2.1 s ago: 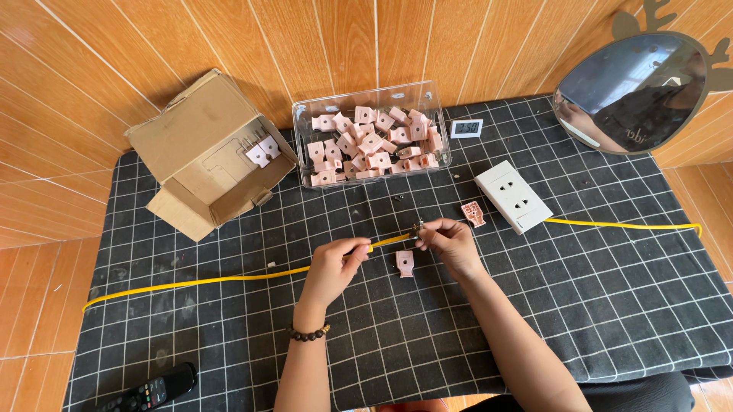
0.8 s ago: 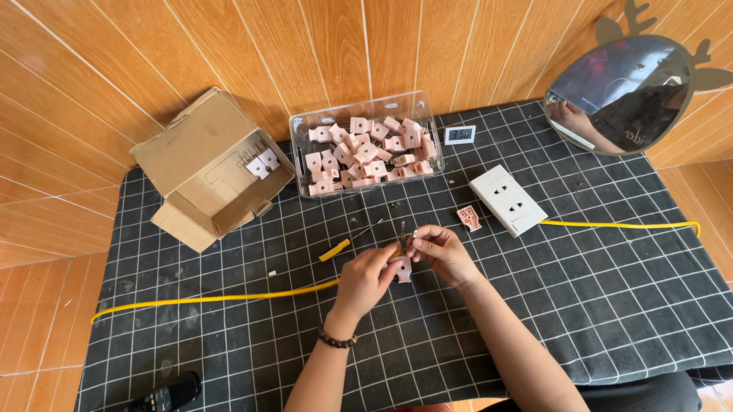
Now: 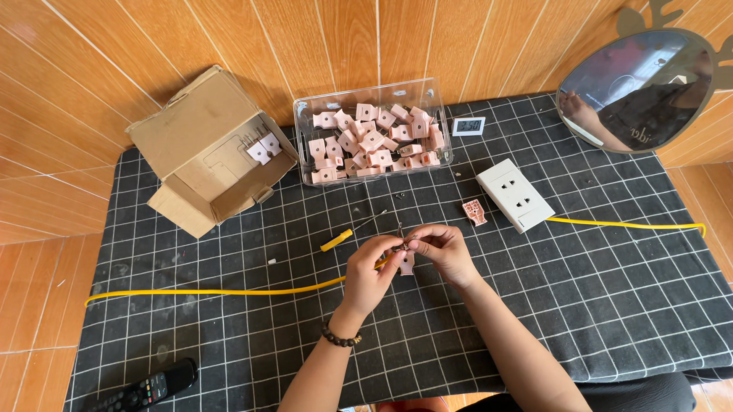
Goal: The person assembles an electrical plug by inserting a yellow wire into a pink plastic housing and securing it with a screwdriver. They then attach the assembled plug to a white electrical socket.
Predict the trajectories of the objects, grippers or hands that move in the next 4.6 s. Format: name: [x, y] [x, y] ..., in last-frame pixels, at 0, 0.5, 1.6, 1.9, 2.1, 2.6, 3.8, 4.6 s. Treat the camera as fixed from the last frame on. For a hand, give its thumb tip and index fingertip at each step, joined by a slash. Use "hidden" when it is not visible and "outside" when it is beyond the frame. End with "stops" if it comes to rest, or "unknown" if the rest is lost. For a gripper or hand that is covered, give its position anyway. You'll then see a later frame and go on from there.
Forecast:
yellow and black screwdriver: [347, 233] [347, 233] [347, 233] [346, 233] [346, 226] [372, 239] stops
metal plug prong: [404, 246] [401, 244] [416, 232] [411, 234] [419, 225] [426, 222] stops
left hand: [404, 251]/[403, 241] [399, 249]/[400, 243] [379, 261]/[373, 234] [349, 240]/[347, 228] [342, 229]/[344, 223] [372, 243]/[374, 235] stops
right hand: [406, 242]/[409, 239] [401, 250]/[403, 245] [416, 230]/[418, 230] [420, 221]/[416, 222] [427, 217]/[424, 216] [431, 220]/[429, 215] stops

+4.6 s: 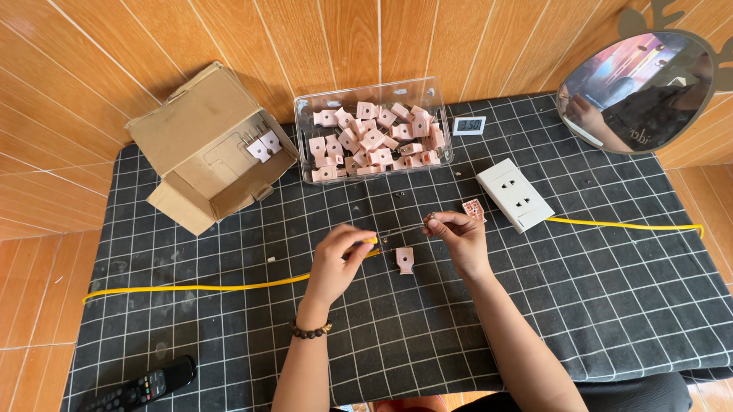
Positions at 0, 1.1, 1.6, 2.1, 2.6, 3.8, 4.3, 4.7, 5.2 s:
yellow and black screwdriver: [371, 240] [367, 252] [374, 259] [373, 262] [374, 265] [372, 253] [355, 251] [352, 251] [356, 245]
metal plug prong: [385, 238] [391, 215] [407, 217] [405, 216] [409, 220] [406, 224] [408, 224] hidden hidden
metal plug prong: [427, 224] [412, 232] [410, 234] [406, 236] [404, 239] [412, 231] stops
left hand: [372, 244]/[377, 233] [371, 258]/[375, 247] [379, 260]/[380, 249] [381, 264]/[382, 253] [380, 269]/[383, 258] [376, 260]/[379, 236] [355, 254]/[358, 248] [354, 252]/[355, 250] [357, 246]/[361, 247]
right hand: [430, 221]/[430, 218] [416, 231]/[417, 228] [409, 241]/[414, 234] [409, 243]/[409, 240] [410, 241]/[407, 246] [412, 229]/[411, 227] stops

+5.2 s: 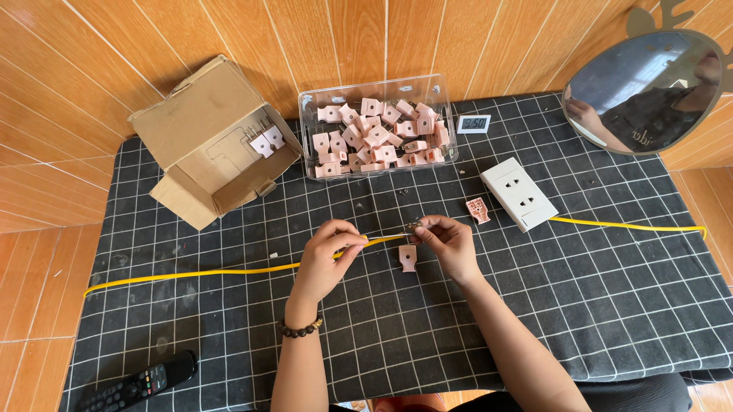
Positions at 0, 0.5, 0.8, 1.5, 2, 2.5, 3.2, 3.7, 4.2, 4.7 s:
yellow and black screwdriver: [361, 240] [362, 243] [362, 241] [366, 240] [367, 239] [341, 227] stops
long yellow wire: [254, 271] [255, 271] [255, 269] [256, 271] [256, 273] [255, 273] [261, 278] [261, 283] [263, 287] [265, 289]
pink plug housing half with ribbed interior: [478, 209] [478, 209] [478, 209] [478, 209] [478, 209] [478, 209] [471, 209] [456, 218] [436, 220] [430, 215]
metal plug prong: [415, 227] [416, 225] [416, 226] [419, 227] [417, 227] [412, 226] [419, 210] [423, 211] [421, 205] [426, 199]
left hand: [361, 242]/[366, 243] [355, 236]/[358, 224] [348, 235]/[353, 218] [360, 236]/[371, 226] [362, 244]/[377, 245] [338, 233]/[340, 220] [393, 249]/[400, 228] [398, 253]/[410, 232] stops
right hand: [416, 229]/[416, 225] [418, 228]/[418, 223] [418, 229]/[419, 224] [418, 229]/[420, 225] [417, 227]/[418, 225] [413, 229]/[413, 226] [464, 209]/[467, 200] [453, 216]/[463, 202] [436, 210]/[429, 212] [427, 218]/[419, 203]

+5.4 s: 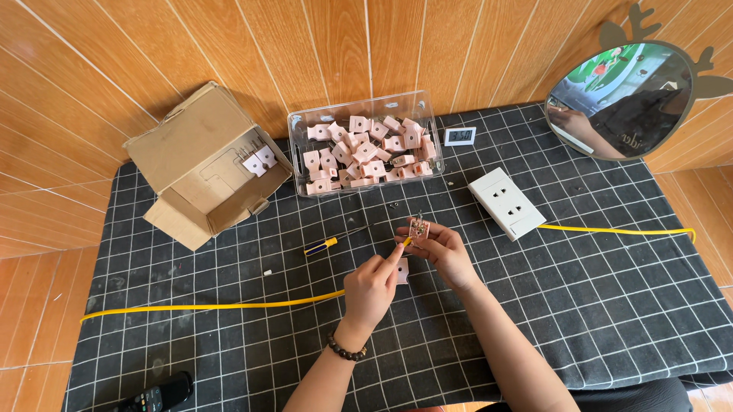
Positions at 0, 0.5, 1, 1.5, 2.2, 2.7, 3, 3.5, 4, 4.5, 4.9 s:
long yellow wire: [261, 304] [260, 306] [264, 314] [262, 307] [257, 309] [256, 315] [256, 316] [258, 310] [260, 312] [258, 296] [265, 284]
pink plug housing half with ribbed interior: [419, 230] [420, 232] [420, 232] [411, 240] [405, 248] [396, 258] [396, 261] [404, 246] [404, 247] [420, 235] [440, 219]
left hand: [392, 264]/[404, 246] [394, 266]/[405, 247] [400, 268]/[410, 248] [404, 261]/[400, 243] [393, 255]/[389, 251] [387, 257]/[391, 249] [389, 258]/[392, 252] [396, 255]/[397, 247] [394, 258]/[399, 258] [402, 264]/[399, 246] [409, 291]/[414, 270]
right hand: [417, 241]/[406, 217] [417, 228]/[407, 221] [427, 227]/[414, 220] [412, 234]/[398, 226] [398, 249]/[389, 239] [387, 262]/[378, 252] [389, 272]/[380, 262] [396, 247]/[390, 251] [397, 247]/[387, 252] [416, 228]/[405, 226] [442, 214]/[428, 211]

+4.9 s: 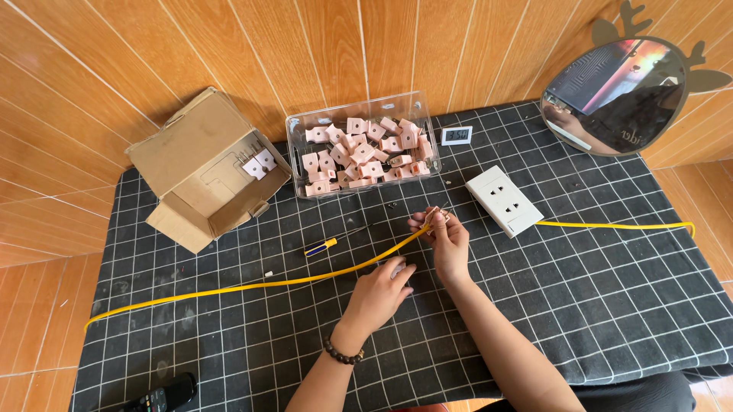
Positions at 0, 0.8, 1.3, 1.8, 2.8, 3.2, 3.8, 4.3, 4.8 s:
long yellow wire: [266, 285] [257, 315] [256, 318] [251, 317] [253, 315] [251, 323] [254, 327] [252, 325] [253, 308]
pink plug housing half with ribbed interior: [438, 217] [403, 243] [399, 249] [395, 246] [389, 251] [393, 247] [387, 251] [391, 244] [403, 231]
smooth pink plug cover with hole: [398, 267] [394, 258] [393, 256] [390, 251] [390, 258] [392, 256] [388, 257] [391, 249] [403, 234]
left hand: [408, 289]/[413, 268] [407, 274]/[396, 253] [403, 269]/[400, 253] [397, 265]/[395, 248] [394, 257]/[394, 237] [386, 228]/[392, 223] [384, 243]/[391, 247] [383, 246]/[383, 243] [373, 242]/[372, 241]
right hand: [439, 213]/[425, 210] [395, 243]/[388, 241] [390, 252]/[385, 255] [391, 258]/[378, 247] [378, 264]/[372, 249] [379, 265]/[378, 250] [376, 262]/[374, 259] [380, 252]/[384, 253] [391, 240]/[391, 236]

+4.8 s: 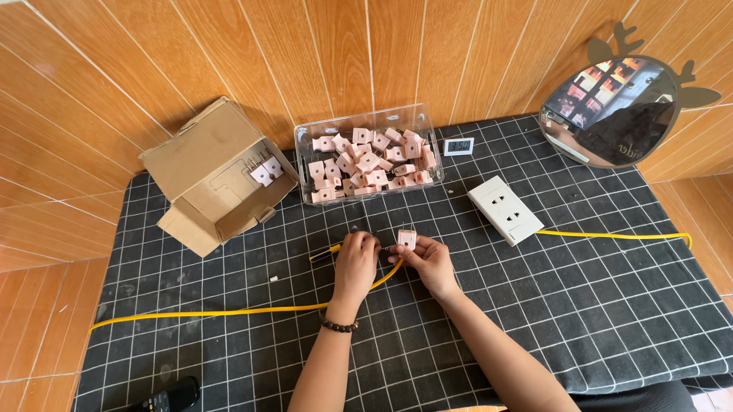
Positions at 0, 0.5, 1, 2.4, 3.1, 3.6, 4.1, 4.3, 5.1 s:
pink plug housing half with ribbed interior: [407, 237] [402, 242] [401, 244] [402, 243] [403, 244] [377, 240] [381, 241] [384, 242] [402, 251]
smooth pink plug cover with hole: [407, 240] [400, 244] [397, 245] [398, 244] [398, 245] [374, 241] [378, 242] [381, 244] [398, 252]
left hand: [377, 248]/[376, 246] [398, 255]/[397, 252] [395, 250]/[392, 245] [398, 251]/[393, 254] [398, 250]/[395, 240] [374, 241]/[376, 232] [378, 241]/[378, 231] [382, 243]/[382, 233] [397, 249]/[397, 240]
right hand: [396, 246]/[395, 241] [390, 253]/[392, 240] [389, 258]/[393, 239] [390, 254]/[394, 237] [389, 256]/[393, 234] [392, 266]/[391, 237] [394, 259]/[392, 249] [393, 261]/[396, 255] [398, 244]/[395, 250]

